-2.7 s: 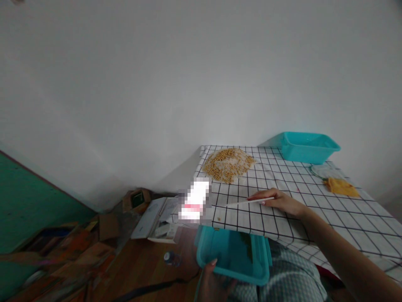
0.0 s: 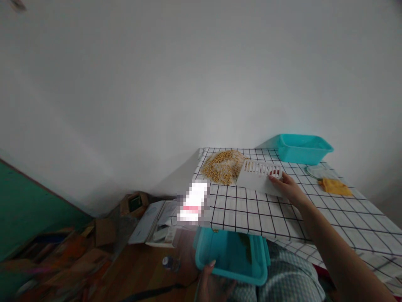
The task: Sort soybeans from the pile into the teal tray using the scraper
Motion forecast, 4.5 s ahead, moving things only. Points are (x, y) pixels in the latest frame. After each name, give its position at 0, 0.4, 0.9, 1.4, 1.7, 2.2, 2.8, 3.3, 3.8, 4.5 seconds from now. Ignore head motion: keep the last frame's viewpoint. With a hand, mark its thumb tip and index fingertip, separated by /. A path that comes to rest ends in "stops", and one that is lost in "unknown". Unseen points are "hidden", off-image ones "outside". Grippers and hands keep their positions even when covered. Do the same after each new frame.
white slotted plastic scraper: (259, 177) (255, 176) (256, 177) (253, 178) (252, 178) (249, 177) (248, 178) (246, 181) (245, 190) (243, 204)
right hand: (272, 177)/(269, 173) (268, 178)/(265, 174) (267, 177)/(266, 174) (265, 179)/(263, 176) (265, 178)/(261, 175) (261, 180)/(256, 177) (261, 180)/(256, 178) (260, 183)/(255, 181) unknown

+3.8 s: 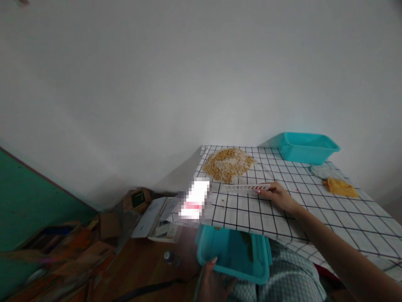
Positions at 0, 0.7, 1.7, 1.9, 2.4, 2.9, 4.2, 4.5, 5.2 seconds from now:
white slotted plastic scraper: (247, 188) (245, 203) (255, 173) (254, 172) (253, 175) (254, 175) (243, 177) (241, 181) (237, 192)

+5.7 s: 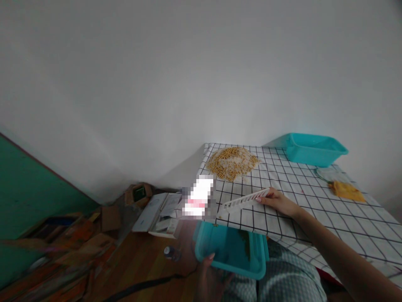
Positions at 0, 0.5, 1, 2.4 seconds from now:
white slotted plastic scraper: (243, 201) (242, 204) (256, 175) (259, 173)
right hand: (258, 201)/(250, 201) (259, 199)/(252, 201) (272, 177)/(266, 175) (272, 175)/(266, 173)

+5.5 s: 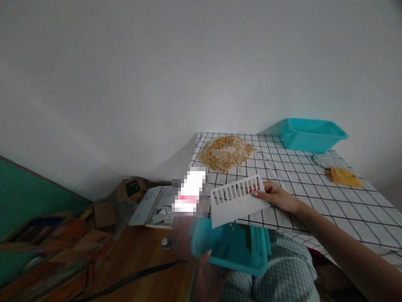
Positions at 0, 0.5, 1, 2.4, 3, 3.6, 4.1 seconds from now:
white slotted plastic scraper: (238, 200) (249, 171) (268, 155) (253, 171) (253, 168) (257, 165) (265, 162)
right hand: (254, 194)/(248, 197) (265, 172)/(258, 171) (277, 163)/(275, 157) (266, 169)/(260, 168) (266, 167)/(261, 165) (268, 165)/(263, 163) (277, 161)/(273, 158)

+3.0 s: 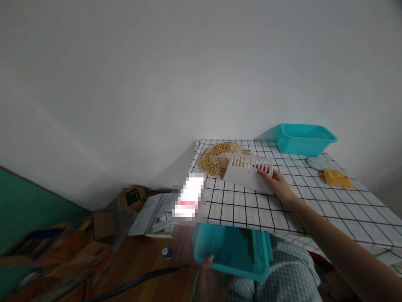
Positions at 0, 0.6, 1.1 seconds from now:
white slotted plastic scraper: (249, 173) (252, 169) (260, 166)
right hand: (260, 171)/(256, 170) (263, 169)/(258, 168) (271, 165)/(267, 163)

